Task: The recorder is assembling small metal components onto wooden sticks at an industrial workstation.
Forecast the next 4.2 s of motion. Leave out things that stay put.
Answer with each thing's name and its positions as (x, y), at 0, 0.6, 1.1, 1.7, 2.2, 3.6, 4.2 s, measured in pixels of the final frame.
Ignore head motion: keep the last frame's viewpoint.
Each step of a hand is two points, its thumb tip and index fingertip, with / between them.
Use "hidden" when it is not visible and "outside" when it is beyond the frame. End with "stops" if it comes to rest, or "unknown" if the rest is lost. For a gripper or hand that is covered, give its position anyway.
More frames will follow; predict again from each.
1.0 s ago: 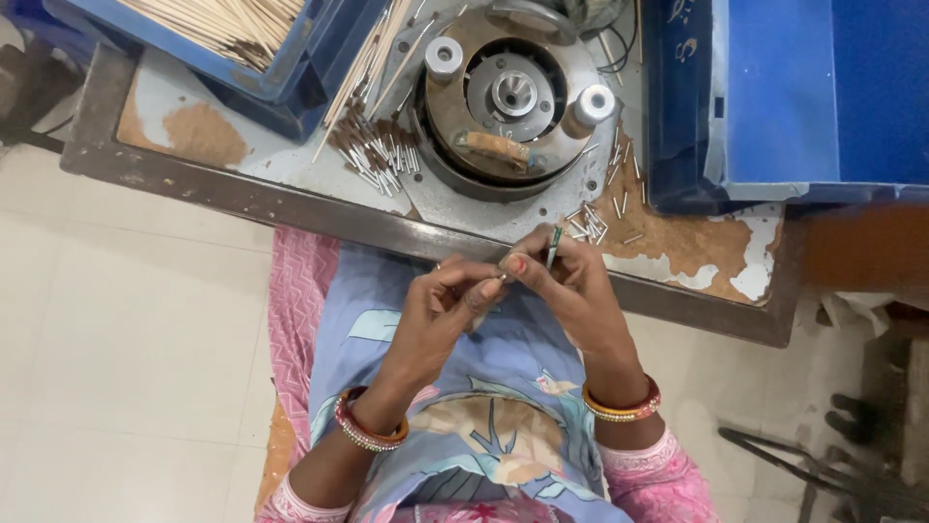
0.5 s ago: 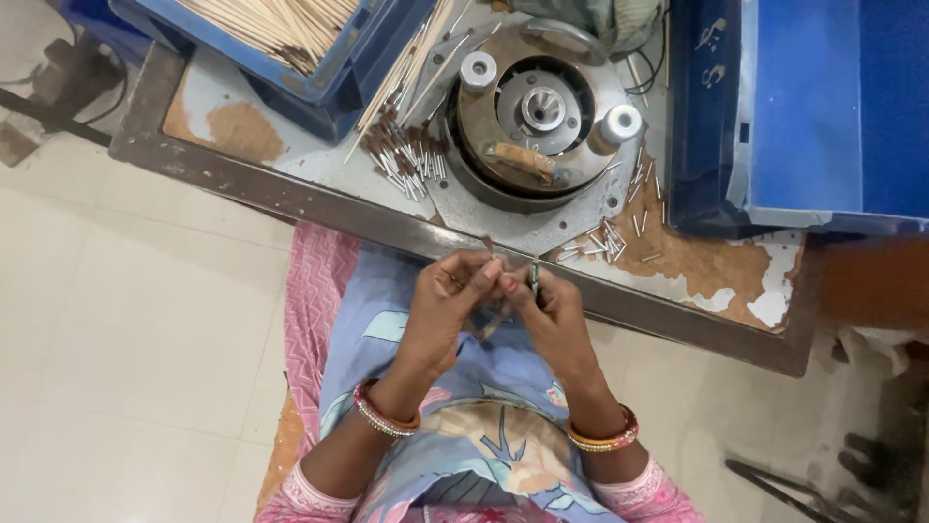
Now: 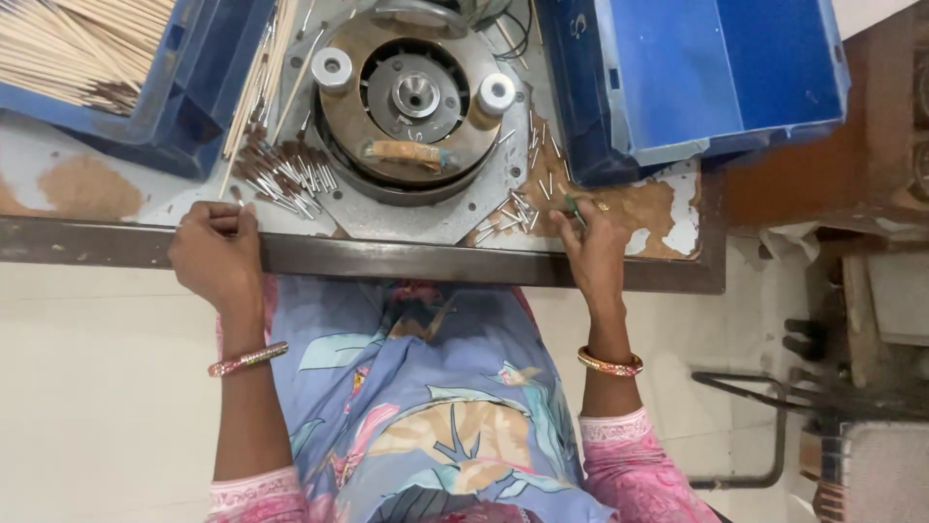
small green-handled metal tool: (575, 214) (559, 206) (533, 228) (539, 225) (493, 265) (502, 259) (488, 244)
small metal ferrule with brown bristles: hidden hidden hidden (479, 220) (439, 257) (423, 258) (432, 275)
left hand: (253, 209)/(236, 217) (345, 249)/(337, 234) (482, 250)/(492, 223) (475, 227)/(472, 222) (432, 259)/(440, 254) (410, 277)/(425, 262) (421, 286)/(439, 272)
right hand: (557, 211)/(571, 206) (540, 206)/(556, 192) (516, 231)/(517, 220) (531, 225)/(537, 225) (456, 269)/(460, 260) (473, 261)/(466, 252) (443, 261)/(441, 267)

